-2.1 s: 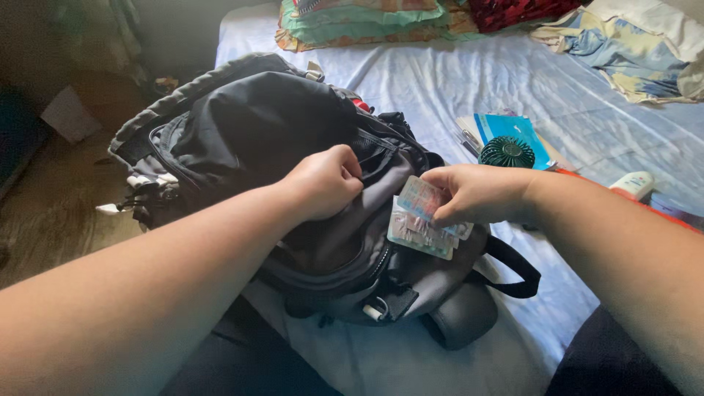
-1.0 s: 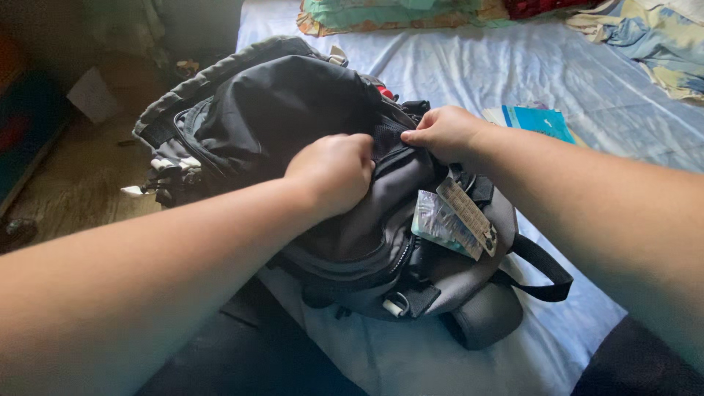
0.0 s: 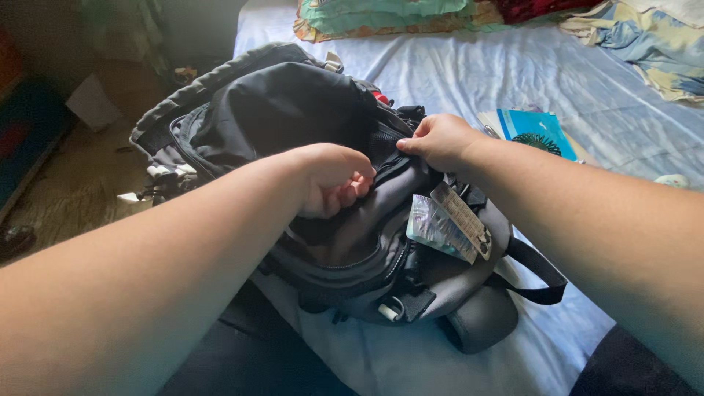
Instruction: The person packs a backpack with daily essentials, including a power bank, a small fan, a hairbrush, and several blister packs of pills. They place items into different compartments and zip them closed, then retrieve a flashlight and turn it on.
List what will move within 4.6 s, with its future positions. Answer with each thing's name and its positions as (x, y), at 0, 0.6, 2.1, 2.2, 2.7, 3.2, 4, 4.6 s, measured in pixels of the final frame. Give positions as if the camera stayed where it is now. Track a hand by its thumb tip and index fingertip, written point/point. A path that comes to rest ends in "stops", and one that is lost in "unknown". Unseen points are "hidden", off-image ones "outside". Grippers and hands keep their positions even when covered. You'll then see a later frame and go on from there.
white tablet blister pack: (462, 219) (462, 219) (462, 219) (462, 219) (462, 219) (462, 219) (470, 225) (464, 198)
silver foil blister pack: (440, 225) (440, 225) (440, 225) (440, 225) (440, 225) (440, 225) (440, 223) (449, 202)
green capsule blister pack: (438, 233) (438, 233) (438, 233) (438, 233) (438, 233) (438, 233) (436, 229) (444, 209)
left hand: (375, 174)/(368, 183) (365, 170)/(365, 184) (372, 195)/(372, 188) (376, 194)/(374, 185) (371, 154)/(377, 151) (385, 164)/(387, 157) (368, 179)/(373, 165) (371, 181)/(377, 168)
right hand: (399, 147)/(414, 152) (385, 153)/(385, 148) (382, 193)/(372, 189) (387, 197)/(382, 186) (393, 176)/(392, 170) (386, 175)/(383, 177) (446, 212)/(435, 193) (454, 227)/(465, 188)

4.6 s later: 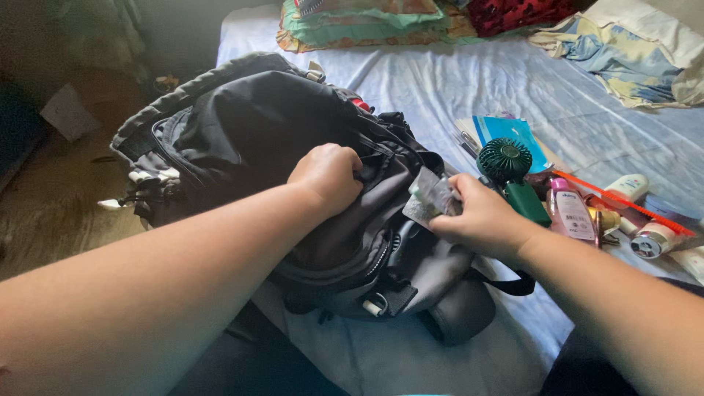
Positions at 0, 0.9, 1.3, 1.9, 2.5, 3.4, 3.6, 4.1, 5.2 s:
white tablet blister pack: (437, 191) (378, 167) (382, 162) (421, 188) (446, 209) (457, 212) (455, 208) (450, 157) (380, 121)
silver foil blister pack: (427, 200) (376, 172) (382, 167) (416, 192) (431, 215) (440, 216) (442, 211) (428, 158) (360, 142)
green capsule blister pack: (424, 209) (377, 179) (381, 174) (415, 199) (428, 220) (424, 224) (423, 219) (431, 218) (431, 218)
left hand: (355, 183)/(360, 170) (355, 180)/(366, 154) (355, 182)/(371, 155) (357, 172)/(366, 157) (353, 179)/(366, 174) (350, 190)/(365, 169) (350, 190)/(365, 169) (348, 183)/(365, 159) (359, 168)/(373, 149)
right hand: (433, 226)/(443, 189) (389, 206)/(402, 163) (393, 197)/(405, 156) (434, 221)/(436, 207) (434, 249)/(445, 200) (443, 250)/(442, 193) (441, 242)/(444, 189) (446, 170)/(442, 161) (374, 153)/(388, 136)

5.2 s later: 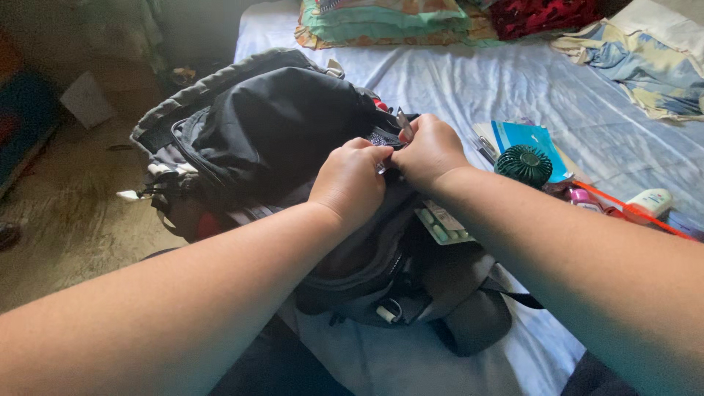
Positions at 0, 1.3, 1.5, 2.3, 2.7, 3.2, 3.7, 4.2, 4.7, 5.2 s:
white tablet blister pack: (405, 125) (419, 167) (419, 176) (392, 156) hidden hidden hidden hidden hidden hidden
small silver blister pack: (444, 213) (444, 213) (444, 213) (444, 213) (444, 213) (444, 213) (461, 211) (415, 171) (406, 174) (399, 166)
left hand: (378, 171)/(392, 153) (377, 157)/(373, 157) (375, 153)/(370, 155) (382, 152)/(377, 150) (383, 149)/(378, 149) (378, 160)/(379, 154) (373, 166)/(371, 166) (369, 170)/(366, 165) (364, 165)/(353, 157) (371, 167)/(360, 158)
right hand: (392, 156)/(407, 139) (431, 165)/(429, 162) (424, 169)/(421, 168) (388, 149)/(401, 137) (400, 148)/(412, 130) (411, 155)/(413, 140) (465, 209)/(461, 200) (423, 154)/(433, 151) (418, 166)/(422, 167) (398, 160)/(409, 159)

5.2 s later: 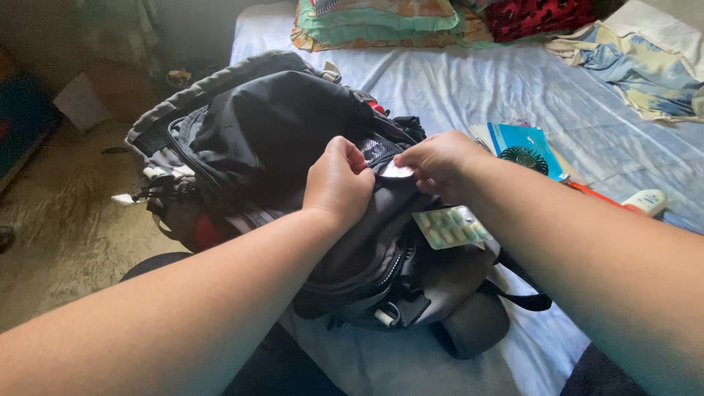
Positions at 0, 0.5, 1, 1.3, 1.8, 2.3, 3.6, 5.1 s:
small silver blister pack: (397, 168) (379, 175) hidden hidden hidden hidden hidden hidden
green capsule blister pack: (450, 227) (450, 227) (450, 227) (450, 227) (450, 228) (445, 152) (415, 179) hidden
left hand: (369, 170)/(357, 161) (367, 173)/(353, 162) (369, 169)/(361, 163) (369, 174)/(360, 166) (369, 180)/(361, 177) (369, 174)/(361, 177) (375, 160)/(363, 161) (376, 163)/(367, 167)
right hand: (396, 162)/(406, 162) (382, 162)/(383, 161) (387, 165)/(396, 152) (385, 169)/(395, 157) (463, 252)/(440, 207) (468, 156)/(456, 162) (427, 168)/(436, 170) (378, 159)/(381, 153)

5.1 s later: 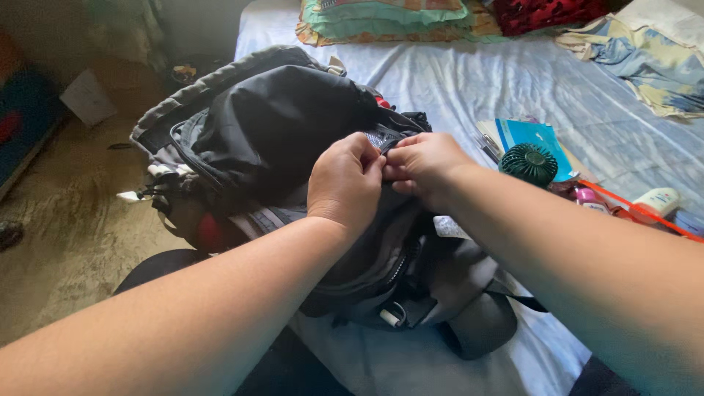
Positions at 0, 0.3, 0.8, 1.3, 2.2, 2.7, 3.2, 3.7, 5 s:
narrow silver pill strip: (449, 228) (449, 228) (449, 228) (461, 226) (410, 165) hidden hidden hidden hidden
left hand: (382, 159)/(373, 163) (385, 170)/(377, 172) (365, 151)/(370, 139) (399, 183)/(374, 142) (387, 142)/(375, 149) (388, 143)/(376, 151) (395, 146)/(385, 151) (396, 143)/(386, 147) (332, 196)/(319, 152)
right hand: (383, 155)/(387, 149) (388, 164)/(393, 163) (393, 163)/(388, 161) (477, 235)/(466, 213) (403, 185)/(419, 177) (388, 153)/(402, 147) (400, 152)/(415, 137) (401, 137)/(397, 130) (364, 215)/(363, 204)

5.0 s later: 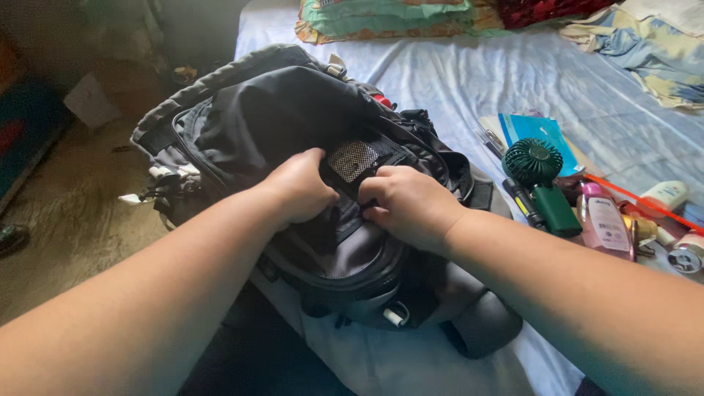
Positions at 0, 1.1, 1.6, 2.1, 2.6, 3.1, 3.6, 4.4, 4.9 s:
left hand: (336, 195)/(321, 151) (377, 200)/(363, 181) (361, 209)/(374, 177) (372, 211)/(390, 188) (390, 215)/(391, 176) (381, 233)/(392, 195) (278, 165)/(306, 138) (339, 231)/(330, 159) (354, 229)/(334, 178)
right hand: (367, 214)/(366, 204) (385, 181)/(388, 173) (412, 158)/(421, 157) (422, 161)/(433, 160) (401, 223)/(395, 194) (406, 227)/(402, 208) (407, 227)/(400, 205) (411, 225)/(404, 205) (493, 171)/(491, 163)

